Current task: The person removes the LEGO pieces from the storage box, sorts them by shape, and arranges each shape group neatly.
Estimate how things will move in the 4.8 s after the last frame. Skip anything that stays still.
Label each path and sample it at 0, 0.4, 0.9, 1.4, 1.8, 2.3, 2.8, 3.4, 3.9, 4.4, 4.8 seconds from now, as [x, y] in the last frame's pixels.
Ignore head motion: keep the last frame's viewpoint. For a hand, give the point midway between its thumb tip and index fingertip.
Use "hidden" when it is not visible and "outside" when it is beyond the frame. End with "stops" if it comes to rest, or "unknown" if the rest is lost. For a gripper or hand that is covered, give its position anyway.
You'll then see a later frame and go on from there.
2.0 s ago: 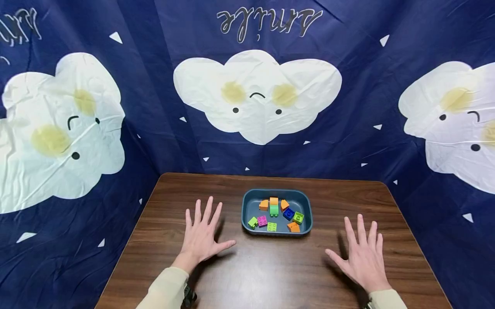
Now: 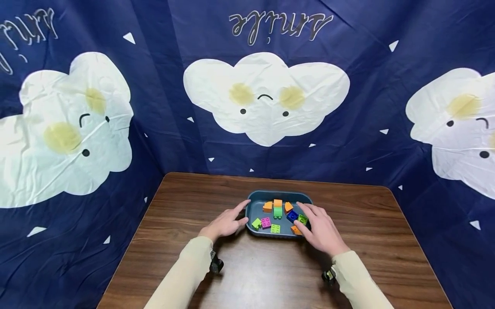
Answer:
lime green square LEGO brick: [275, 228] [275, 228] [275, 228] [275, 228] [275, 228] [276, 228] [276, 226] [273, 220] [267, 231] [261, 244] [256, 252]
right hand: [289, 214] [279, 214] [269, 226] [268, 230] [269, 231] [270, 232] [270, 230] [264, 223] [258, 233] [252, 246] [247, 254]

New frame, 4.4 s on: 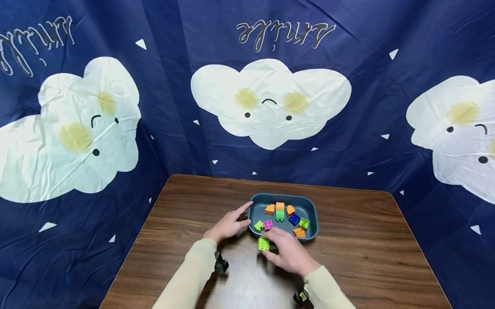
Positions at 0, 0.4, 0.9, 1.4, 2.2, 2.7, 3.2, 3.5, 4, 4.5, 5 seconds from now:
lime green square LEGO brick: [264, 245] [258, 253] [255, 255] [253, 253] stops
right hand: [255, 247] [250, 254] [246, 258] [245, 256] [243, 254] [243, 254] [244, 254] [245, 251] [256, 232] [263, 221] [262, 220]

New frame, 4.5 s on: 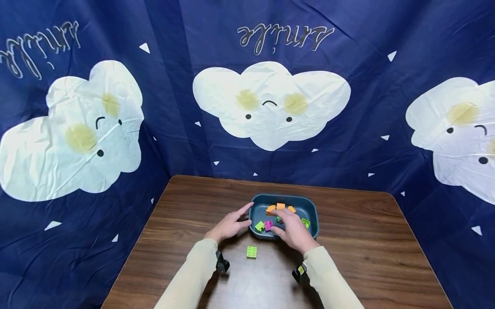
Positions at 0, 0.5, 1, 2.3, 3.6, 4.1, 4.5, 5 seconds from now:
pink square LEGO brick: [268, 226] [268, 226] [268, 226] [269, 226] [273, 220] [274, 225] [273, 237] [271, 248]
right hand: [263, 221] [263, 221] [261, 226] [261, 231] [264, 223] [266, 228] [265, 239] [262, 251]

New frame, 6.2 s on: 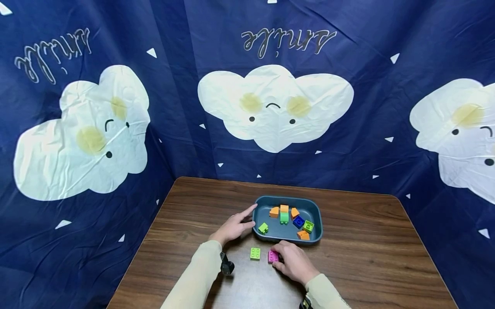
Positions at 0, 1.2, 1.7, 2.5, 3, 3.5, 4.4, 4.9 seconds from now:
right hand: [265, 259] [265, 259] [264, 257] [267, 240] [270, 229] [264, 225] [256, 228] [256, 230]

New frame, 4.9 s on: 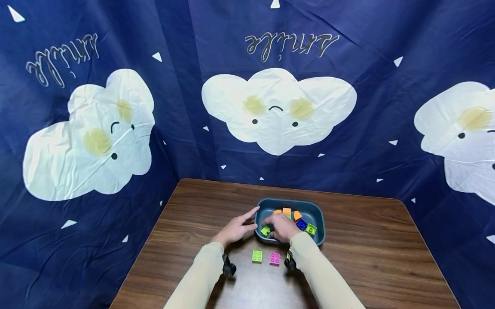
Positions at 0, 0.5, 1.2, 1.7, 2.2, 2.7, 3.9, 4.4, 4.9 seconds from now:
lime green square LEGO brick: [265, 231] [267, 231] [271, 228] [272, 224] [275, 223] [276, 225] [284, 229] [293, 238] [292, 249]
right hand: [258, 232] [259, 233] [263, 230] [262, 224] [267, 226] [268, 227] [275, 231] [285, 239] [285, 252]

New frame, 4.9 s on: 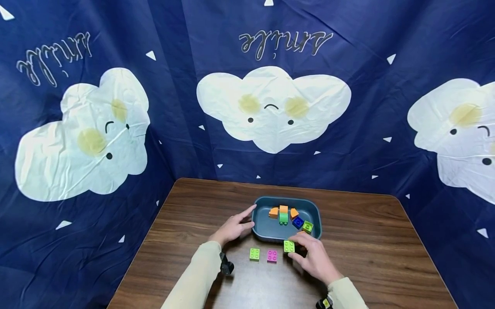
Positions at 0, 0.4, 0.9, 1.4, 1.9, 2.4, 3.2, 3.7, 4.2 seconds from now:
lime green square LEGO brick: [288, 246] [288, 253] [290, 257] stops
right hand: [282, 249] [282, 255] [282, 260] [283, 259] [282, 260] [282, 260] [282, 260] [281, 258] [288, 239]

